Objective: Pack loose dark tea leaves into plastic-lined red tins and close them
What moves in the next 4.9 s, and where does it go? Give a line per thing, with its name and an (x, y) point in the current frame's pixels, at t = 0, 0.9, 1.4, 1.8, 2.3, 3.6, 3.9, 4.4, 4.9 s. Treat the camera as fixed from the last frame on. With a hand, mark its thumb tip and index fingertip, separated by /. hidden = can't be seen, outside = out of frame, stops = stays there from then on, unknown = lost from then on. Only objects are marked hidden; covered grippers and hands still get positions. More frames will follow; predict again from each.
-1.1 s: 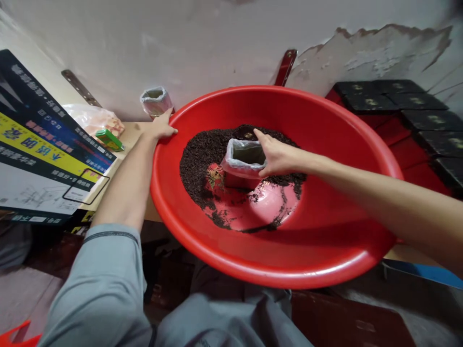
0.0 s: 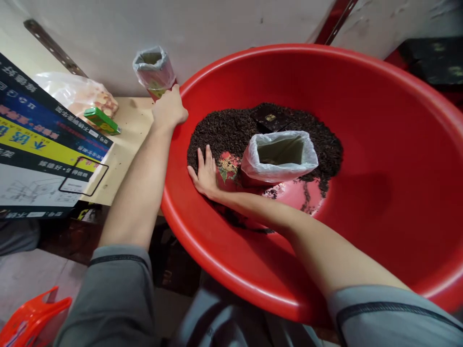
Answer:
large red plastic basin: (304, 183) (308, 183) (300, 182) (289, 177) (289, 177) (304, 178) (300, 178) stops
loose dark tea leaves: (228, 133) (195, 165) (193, 114) (275, 116) (264, 142) (224, 132) stops
left hand: (204, 106)/(179, 93) (185, 116)/(178, 89) (184, 107)/(179, 91) (184, 113)/(176, 90) (188, 114)/(177, 90) (185, 111)/(177, 90) stops
right hand: (189, 168)/(198, 150) (190, 158)/(190, 158) (186, 104)/(187, 116) (267, 111)/(262, 116) (261, 146)/(258, 142) (205, 207)/(203, 178) (204, 190)/(203, 163) (218, 212)/(211, 179) (196, 188)/(201, 162)

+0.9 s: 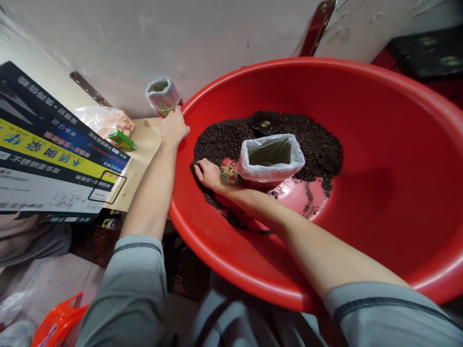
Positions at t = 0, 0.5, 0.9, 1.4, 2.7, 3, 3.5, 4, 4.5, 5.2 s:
large red plastic basin: (307, 183) (300, 182) (289, 178) (289, 178) (301, 178) (297, 178) (295, 175) (298, 176) (298, 175) (305, 171)
loose dark tea leaves: (200, 172) (195, 129) (267, 126) (261, 148) (225, 141) (225, 141) (225, 141) (225, 141) (225, 141) (201, 150)
left hand: (188, 130)/(181, 109) (186, 123)/(182, 111) (187, 128)/(180, 110) (190, 128)/(180, 109) (188, 126)/(180, 110) (190, 125)/(183, 111) (189, 124)/(180, 113) (190, 123)/(180, 112) (190, 123)/(180, 112) (201, 121)/(183, 108)
right hand: (194, 166)/(195, 166) (186, 122)/(188, 130) (251, 121)/(250, 125) (251, 150)/(250, 147) (209, 210)/(206, 183) (208, 195)/(207, 170) (223, 215)/(214, 184) (201, 193)/(204, 169) (192, 166)/(198, 153) (193, 149)/(196, 146)

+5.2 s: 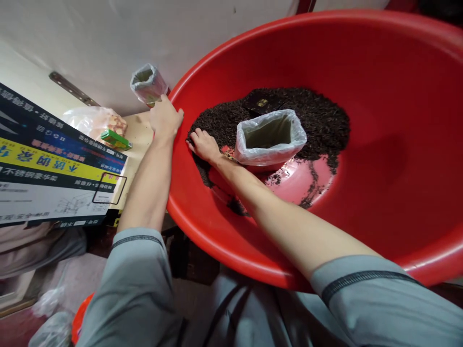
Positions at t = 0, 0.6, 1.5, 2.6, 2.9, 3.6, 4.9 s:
large red plastic basin: (307, 149) (300, 154) (288, 156) (288, 146) (291, 146) (297, 148) (303, 155)
loose dark tea leaves: (197, 141) (198, 133) (257, 134) (216, 132) (216, 132) (216, 132) (196, 101)
left hand: (192, 110)/(171, 98) (181, 114)/(165, 101) stops
right hand: (188, 141)/(191, 137) (197, 135)/(199, 134) (247, 138)/(257, 136) (225, 210)/(204, 175) (212, 188)/(205, 157) (202, 175)/(209, 152) (188, 97)/(190, 102)

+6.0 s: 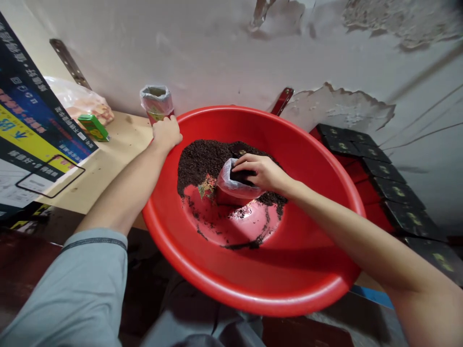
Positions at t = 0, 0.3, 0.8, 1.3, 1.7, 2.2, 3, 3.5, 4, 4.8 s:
large red plastic basin: (252, 205) (251, 204) (251, 203) (254, 202) (261, 205) (262, 202) (272, 201) (272, 204) (259, 202) (293, 207)
loose dark tea leaves: (241, 172) (239, 173) (207, 157) (207, 157) (207, 157) (207, 157) (189, 173) (186, 152) (246, 167) (216, 155)
left hand: (181, 135)/(173, 120) (184, 135)/(174, 120) (185, 133)/(172, 120) (184, 136)/(176, 120) (180, 135)/(173, 121) (183, 134)/(176, 121) (180, 136)/(174, 119) (181, 134)/(172, 119) (183, 135)/(173, 118) (200, 153)/(181, 135)
right hand: (240, 175)/(232, 175) (234, 172)/(235, 176) (252, 171)/(250, 149) (210, 203)/(197, 183) (183, 194)/(184, 175) (181, 183)/(193, 169) (187, 169)/(184, 169) (187, 148)/(183, 147) (242, 168)/(240, 163) (236, 166)/(234, 162)

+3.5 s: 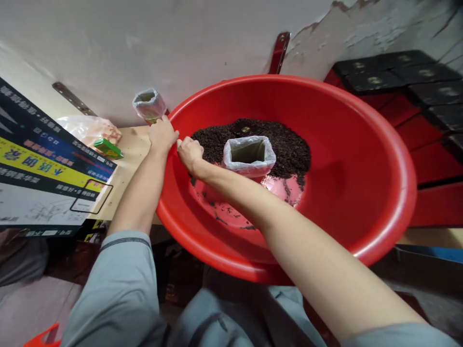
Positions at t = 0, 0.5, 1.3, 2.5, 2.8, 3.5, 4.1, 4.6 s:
large red plastic basin: (279, 178) (265, 180) (306, 176) stops
loose dark tea leaves: (185, 148) (247, 146) (214, 142) (214, 142) (214, 142) (208, 151) (199, 142) (251, 136)
left hand: (177, 133)/(165, 121) (179, 133)/(165, 119) (199, 146)/(177, 133) (203, 160)/(199, 153) (204, 159)/(200, 153) (208, 157)/(204, 153) (198, 149)/(196, 145) (244, 146)/(243, 140)
right hand: (185, 144)/(182, 144) (243, 149)/(241, 143) (235, 148)/(234, 144) (250, 141)/(248, 145) (249, 141)/(247, 145) (251, 145)/(247, 147) (256, 137)/(249, 139) (275, 106)/(270, 109)

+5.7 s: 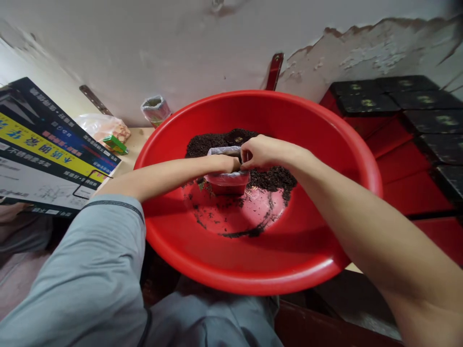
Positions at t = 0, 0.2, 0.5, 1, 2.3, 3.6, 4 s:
loose dark tea leaves: hidden hidden (222, 156) (187, 154) (187, 154) hidden (204, 158)
right hand: (245, 168)/(243, 167) (241, 162)/(242, 159) (235, 143)/(242, 146) (174, 190)/(173, 170) (181, 178)/(185, 172) unknown

